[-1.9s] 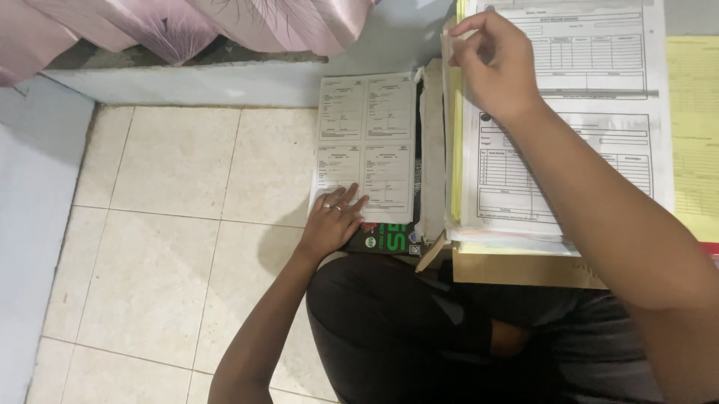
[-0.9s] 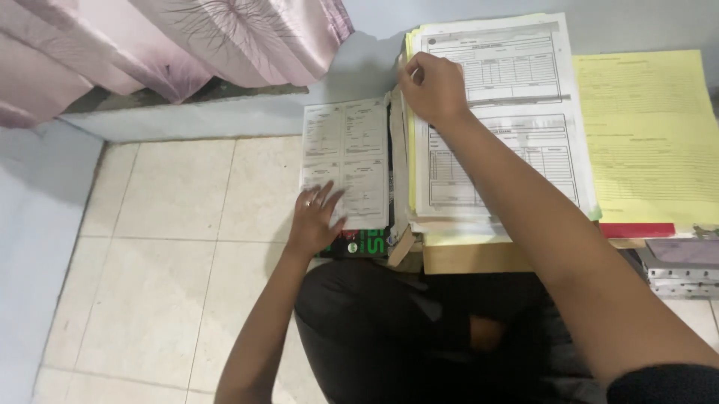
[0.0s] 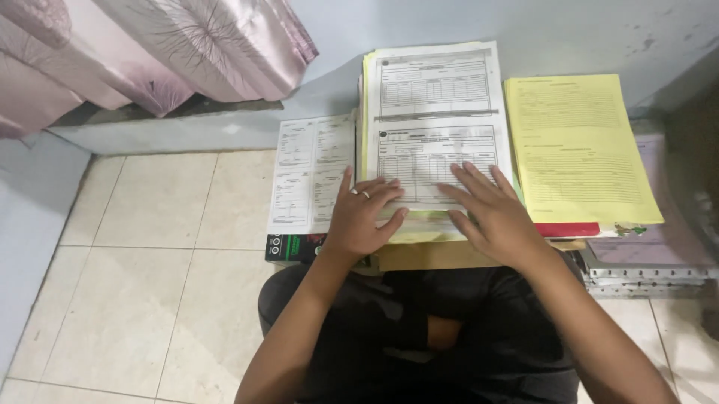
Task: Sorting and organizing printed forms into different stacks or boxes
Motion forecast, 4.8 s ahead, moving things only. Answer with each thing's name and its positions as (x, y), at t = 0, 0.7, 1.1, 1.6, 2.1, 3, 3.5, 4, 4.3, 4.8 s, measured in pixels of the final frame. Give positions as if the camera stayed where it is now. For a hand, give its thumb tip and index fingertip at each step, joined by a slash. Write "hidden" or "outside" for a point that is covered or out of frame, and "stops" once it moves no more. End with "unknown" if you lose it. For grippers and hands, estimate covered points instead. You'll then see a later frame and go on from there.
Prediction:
white two-table form with dark middle stripe: (436, 121) (436, 121) (436, 127) (436, 124) (436, 123) (435, 129) (435, 125) (399, 133) (329, 168) (315, 176)
left hand: (404, 212)/(403, 195) (400, 207)/(401, 198) (397, 205)/(400, 189) (398, 186)/(408, 173) (399, 178)/(396, 139) (377, 180)/(382, 164) (370, 156)/(385, 172) (347, 160)/(346, 148) (296, 200)/(294, 192) (279, 203)/(277, 192)
right hand: (451, 214)/(438, 190) (450, 218)/(443, 191) (450, 214)/(445, 189) (463, 199)/(449, 187) (464, 194)/(458, 189) (464, 201)/(458, 197) (466, 199)/(456, 196) (411, 226)/(408, 200) (369, 193)/(372, 162) (333, 119)/(344, 112)

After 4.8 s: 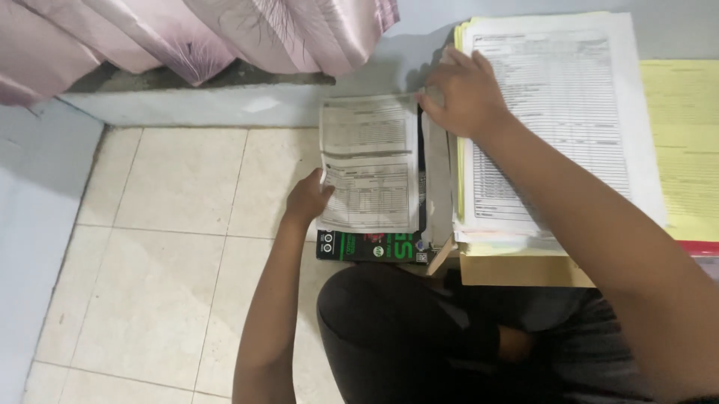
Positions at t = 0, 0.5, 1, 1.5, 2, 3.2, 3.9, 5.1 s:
white checklist form with many rows: (553, 123) (553, 123) (553, 123) (553, 123) (553, 123) (553, 123) (553, 123) (368, 169)
left hand: (329, 189)/(325, 176) (333, 179)/(317, 166) (379, 243)/(372, 182) (373, 201)/(343, 150) (366, 175)/(324, 135) (439, 230)/(429, 163) (528, 264)/(549, 216) (330, 178)/(326, 169)
right hand: (422, 98)/(431, 89) (425, 95)/(434, 95) (424, 95)/(434, 95) (426, 97)/(435, 98) (426, 98)/(434, 98) (425, 93)/(441, 74) (620, 253)/(606, 233) (447, 152)/(444, 108)

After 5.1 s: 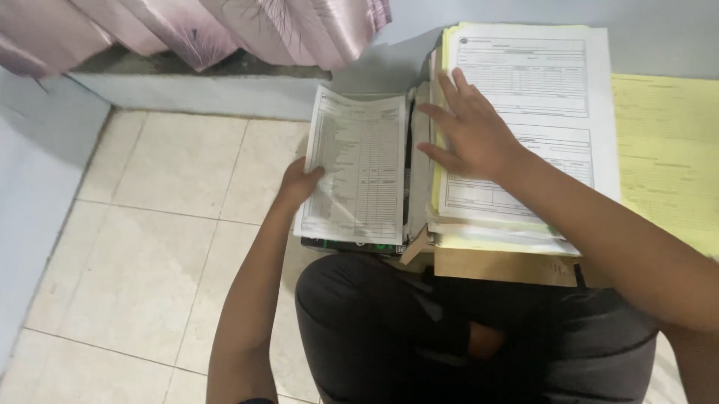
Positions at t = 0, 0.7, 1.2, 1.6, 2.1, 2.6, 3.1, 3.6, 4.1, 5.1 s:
left hand: (319, 172)/(316, 164) (347, 156)/(325, 130) (366, 189)/(346, 156) (372, 220)/(365, 171) (408, 228)/(399, 157) (509, 225)/(512, 209) (521, 222)/(527, 207) (531, 212)/(527, 209) (527, 208)/(522, 206) (470, 125)/(430, 112)
right hand: (421, 147)/(420, 106) (419, 146)/(424, 120) (420, 146)/(426, 125) (421, 145)/(427, 124) (423, 137)/(435, 111) (535, 160)/(524, 154) (571, 230)/(564, 207) (575, 225)/(568, 213) (587, 221)/(587, 214) (562, 210)/(550, 195)

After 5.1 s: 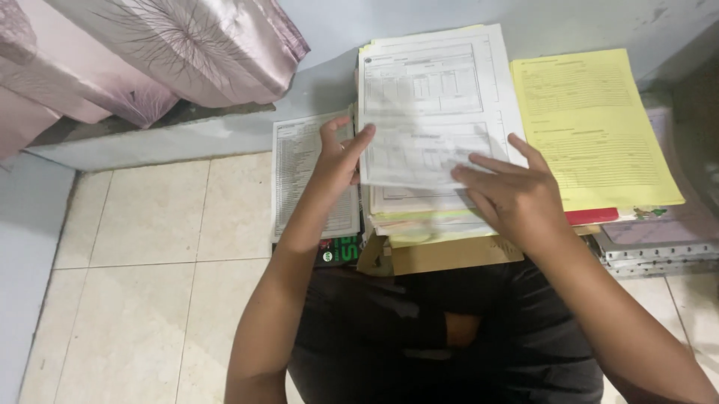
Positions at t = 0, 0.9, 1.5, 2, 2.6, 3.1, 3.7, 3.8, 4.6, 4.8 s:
white two-table form with round logos: (426, 119) (419, 133) (406, 119) (376, 127) (317, 174) (312, 175) stops
white form with dense grid: hidden hidden hidden (446, 121) (408, 125) stops
left hand: (372, 125)/(348, 120) (359, 162)/(359, 166) (350, 154)/(353, 154) (326, 164)/(328, 161) (280, 202)/(281, 198) (300, 206)/(271, 180) (328, 239)/(312, 189) (328, 239)/(311, 187) (296, 203)/(276, 185) (296, 203)/(277, 185)
right hand: (469, 184)/(455, 173) (432, 188)/(433, 157) (445, 195)/(463, 144) (444, 198)/(460, 160) (332, 153)/(341, 117) (331, 152)/(343, 122) (330, 154)/(341, 126) stops

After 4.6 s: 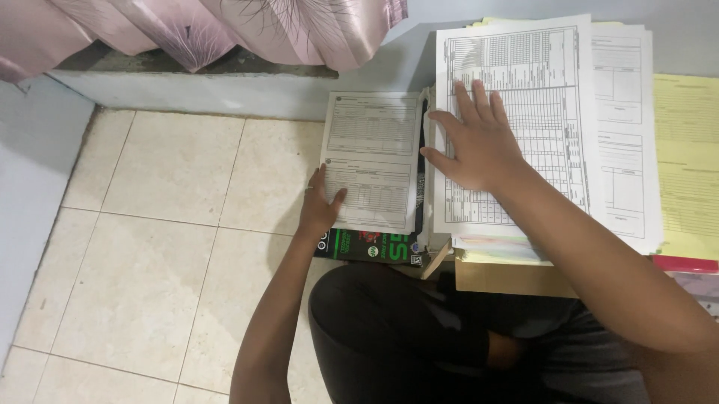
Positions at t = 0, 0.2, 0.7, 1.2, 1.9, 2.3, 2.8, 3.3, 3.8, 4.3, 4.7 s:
white two-table form with round logos: (370, 158) (369, 158) (385, 150) (385, 150) (385, 150) hidden hidden hidden hidden hidden hidden
white form with dense grid: (519, 128) (519, 130) (526, 129) (561, 133) (494, 147) (372, 168) (370, 168) (369, 165) stops
left hand: (345, 188)/(323, 163) (344, 188)/(324, 164) (416, 165)/(402, 143) (502, 160)/(491, 147) (437, 167)/(433, 143) (342, 188)/(332, 183) (335, 189)/(322, 169) (339, 189)/(318, 161) (333, 189)/(319, 163) (359, 212)/(326, 159) (359, 230)/(336, 171)
right hand: (424, 149)/(434, 115) (424, 148)/(432, 115) (437, 124)/(452, 79) (628, 177)/(644, 132) (577, 149)/(572, 127) (417, 135)/(416, 138) (402, 173)/(405, 172) (398, 171)/(407, 167) (396, 160)/(412, 135) (387, 161)/(408, 136) (388, 157)/(408, 138)

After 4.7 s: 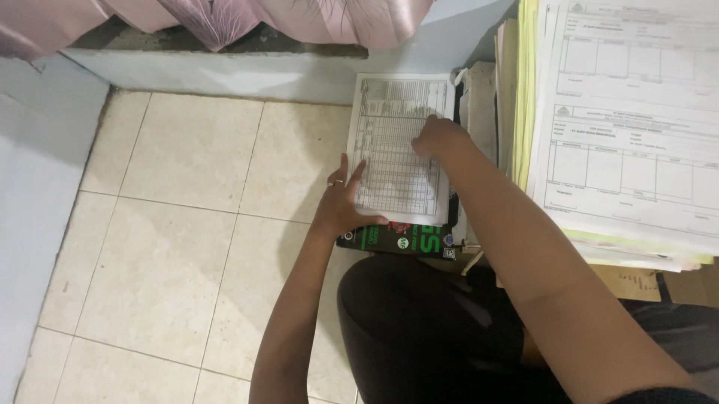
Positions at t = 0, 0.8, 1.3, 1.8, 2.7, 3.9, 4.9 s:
white two-table form with triangular logos: (640, 112) (640, 112) (640, 112) (655, 110) (623, 147) (407, 156) (389, 141)
left hand: (388, 223)/(363, 159) (507, 226)/(474, 142) (625, 248)/(635, 199) (630, 227)/(658, 212) (572, 146)/(559, 128) (349, 194)/(354, 179) (373, 220)/(335, 179)
right hand: (417, 142)/(438, 120) (621, 181)/(641, 126) (699, 260)/(702, 228) (709, 236)/(718, 231) (672, 297)/(662, 275) (448, 58)/(438, 66) (426, 83)/(422, 76)

